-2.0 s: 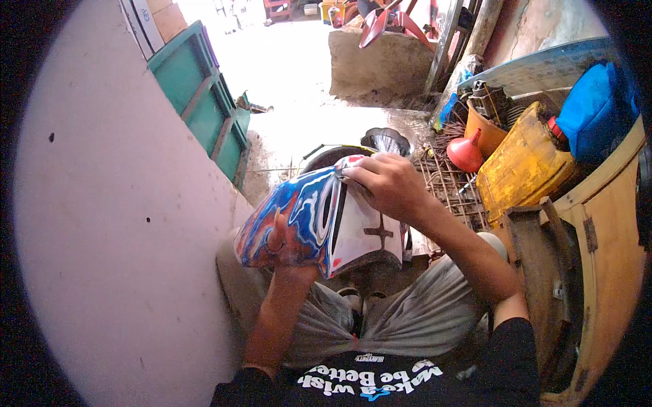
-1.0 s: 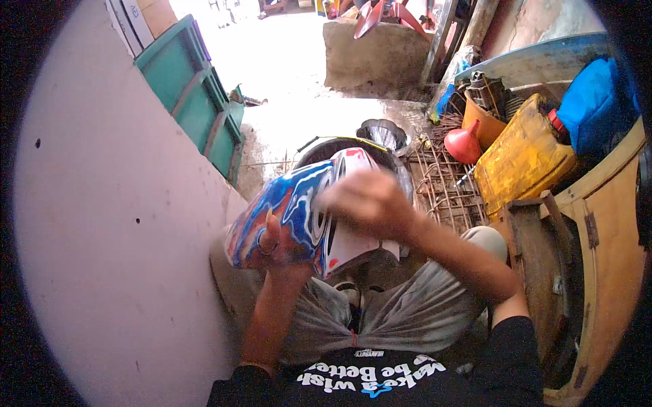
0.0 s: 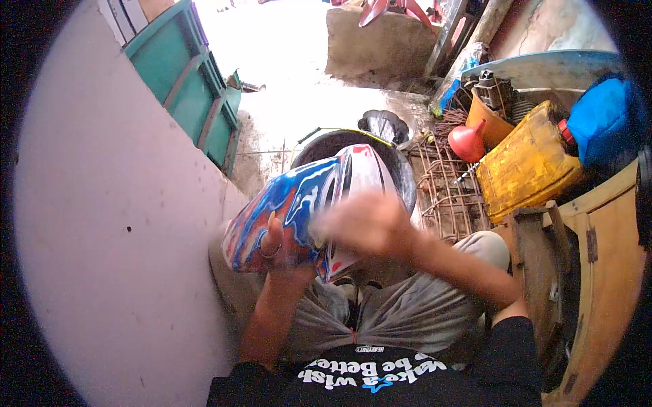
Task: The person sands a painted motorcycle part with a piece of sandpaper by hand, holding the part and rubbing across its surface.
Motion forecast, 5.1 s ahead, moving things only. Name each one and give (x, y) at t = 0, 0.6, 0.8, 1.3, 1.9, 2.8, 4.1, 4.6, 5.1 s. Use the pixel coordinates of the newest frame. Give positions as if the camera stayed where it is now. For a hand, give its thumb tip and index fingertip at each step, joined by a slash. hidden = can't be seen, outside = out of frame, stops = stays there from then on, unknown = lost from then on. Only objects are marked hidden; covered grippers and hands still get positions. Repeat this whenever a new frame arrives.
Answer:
painted motorcycle fairing: (326, 199) (337, 193) (347, 217) (312, 211) (309, 213) (341, 172) (334, 166) (335, 171) (312, 177)
piece of sandpaper: (317, 234) (308, 244) (383, 128) (361, 129) (339, 131) hidden hidden hidden hidden
left hand: (250, 217)/(305, 184) (263, 228)/(319, 190) (255, 217)/(307, 187) (206, 208)/(247, 182) (208, 209)/(247, 185) (245, 113)/(300, 101) (330, 222)/(331, 194) (327, 184)/(325, 166) (288, 176)/(310, 163)
right hand: (336, 245)/(327, 239) (335, 227)/(318, 221) (382, 138)/(376, 131) (362, 187)/(364, 182) (339, 129)/(335, 131) (381, 140)/(369, 137) (368, 143)/(355, 145) (361, 178)/(364, 182) (356, 158)/(357, 160)

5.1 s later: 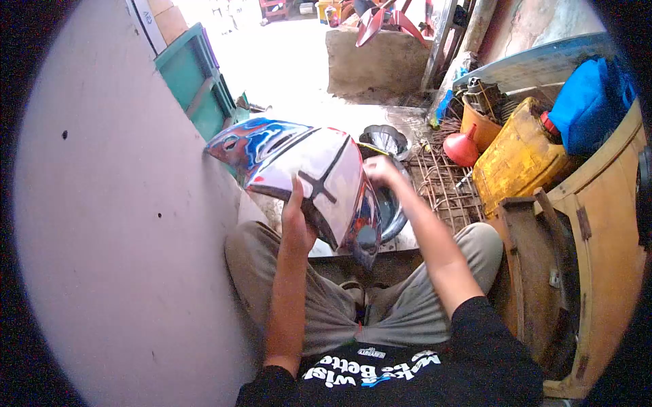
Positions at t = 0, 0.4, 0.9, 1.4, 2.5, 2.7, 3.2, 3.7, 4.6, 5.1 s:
painted motorcycle fairing: (316, 178) (340, 209) (343, 214) (337, 209) (334, 199) (325, 191) (323, 195) (325, 203) (334, 194) (333, 203)
piece of sandpaper: hidden (317, 173) (327, 187) (324, 188) (354, 190) (351, 182) (324, 231) (348, 189) (317, 225) (367, 175)
left hand: (296, 177)/(313, 168) (290, 160)/(330, 157) (306, 181)/(339, 179) (299, 180)/(335, 176) (302, 180)/(333, 171) (292, 177)/(320, 167) (283, 180)/(312, 166) (285, 181)/(316, 168) (290, 182)/(325, 170) (298, 183)/(324, 173)
right hand: (357, 169)/(359, 171) (336, 165)/(322, 152) (330, 180)/(325, 169) (338, 188)/(320, 178) (353, 203)/(347, 192) (355, 191)/(346, 178) (344, 226)/(333, 217) (350, 208)/(341, 195) (335, 227)/(318, 218) (363, 183)/(363, 175)

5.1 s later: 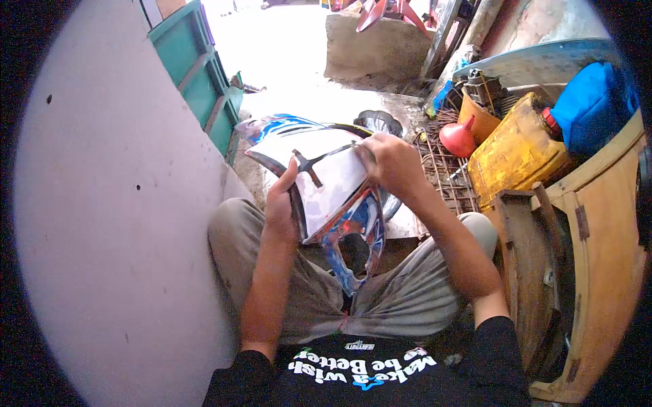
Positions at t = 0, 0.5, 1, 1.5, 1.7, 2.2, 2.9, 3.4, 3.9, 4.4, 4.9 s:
piece of sandpaper: (362, 155) (318, 189) (357, 147) (344, 177) (337, 204) (362, 178) (319, 238) (372, 157) (326, 200) (364, 160) (332, 192)
left hand: (288, 158)/(315, 150) (295, 155)/(323, 151) (286, 155)/(314, 149) (265, 157)/(299, 141) (268, 155)/(297, 141) (267, 156)/(299, 144) (274, 157)/(304, 148) (296, 159)/(324, 155) (296, 157)/(330, 152) (286, 156)/(314, 149) (285, 157)/(313, 151)
right hand: (357, 162)/(357, 154) (342, 186)/(330, 173) (360, 162)/(350, 148) (356, 179)/(344, 170) (351, 206)/(347, 200) (361, 197)/(355, 188) (343, 229)/(333, 218) (366, 169)/(356, 155) (351, 193)/(341, 184) (362, 176)/(356, 166) (354, 184)/(348, 176)

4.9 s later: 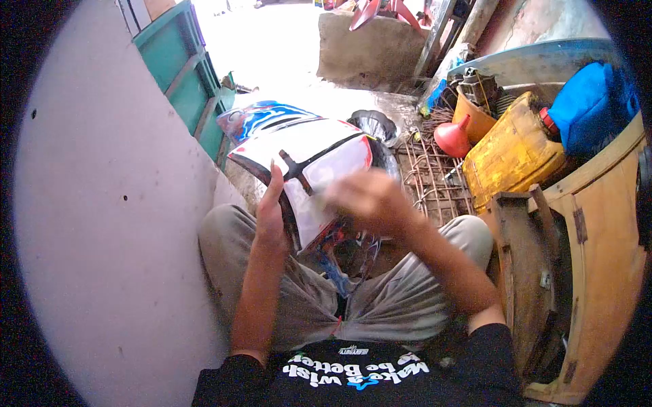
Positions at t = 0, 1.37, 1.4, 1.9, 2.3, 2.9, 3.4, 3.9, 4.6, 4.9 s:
painted motorcycle fairing: (311, 181) (327, 190) (323, 187) (321, 195) (319, 194) (319, 199) (326, 209) (331, 202) (325, 206) (309, 198)
piece of sandpaper: (322, 198) (355, 170) (341, 197) (370, 151) (341, 190) (361, 171) (321, 183) (371, 158) (332, 162) (351, 142)
left hand: (272, 164)/(302, 156) (287, 168)/(315, 167) (286, 167)/(313, 165) (266, 161)/(297, 155) (266, 165)/(303, 157) (263, 162)/(299, 151) (259, 163)/(311, 152) (337, 242)/(324, 175) (332, 232)/(319, 173) (270, 181)/(295, 172)
right hand: (344, 189)/(338, 181) (351, 184)/(342, 168) (340, 200)/(331, 186) (355, 170)/(348, 158) (345, 195)/(342, 186) (350, 181)/(346, 171) (342, 188)/(327, 174) (361, 148)/(357, 149) (331, 164)/(330, 153) (347, 146)/(346, 143)

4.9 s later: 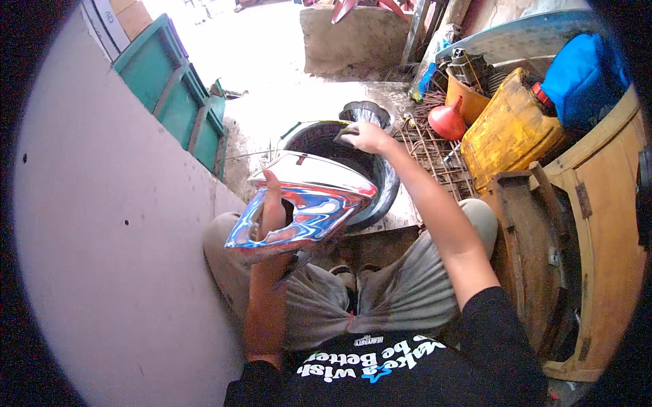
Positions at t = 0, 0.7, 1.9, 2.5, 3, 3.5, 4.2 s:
painted motorcycle fairing: (309, 198) (295, 193) (304, 184) (306, 166) (304, 168) (298, 174) (305, 177)
piece of sandpaper: (345, 136) hidden (326, 209) (309, 183) (296, 221) (311, 187) (318, 193)
left hand: (268, 187)/(292, 174) (246, 171)/(278, 162) (289, 168)/(319, 165) (255, 154)/(300, 141) (247, 164)/(288, 146) (250, 172)/(290, 151) (247, 170)/(283, 151)
right hand: (341, 141)/(340, 138) (339, 180)/(344, 180) (331, 216)/(318, 202) (332, 188)/(310, 179) (318, 220)/(301, 213) (326, 201)/(313, 189) (328, 211)/(313, 200)

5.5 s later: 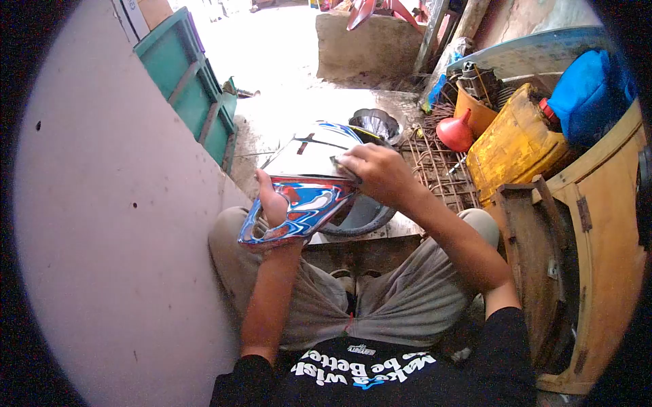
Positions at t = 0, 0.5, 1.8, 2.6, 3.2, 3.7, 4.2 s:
piece of sandpaper: (341, 166) (304, 219) (303, 210) (345, 162) (323, 179) (309, 205) (326, 165)
right hand: (344, 181)/(335, 170) (329, 206)/(318, 197) (327, 205)/(317, 195) (345, 178)/(338, 167) (337, 186)/(327, 175) (328, 203)/(315, 193) (336, 175)/(326, 164)

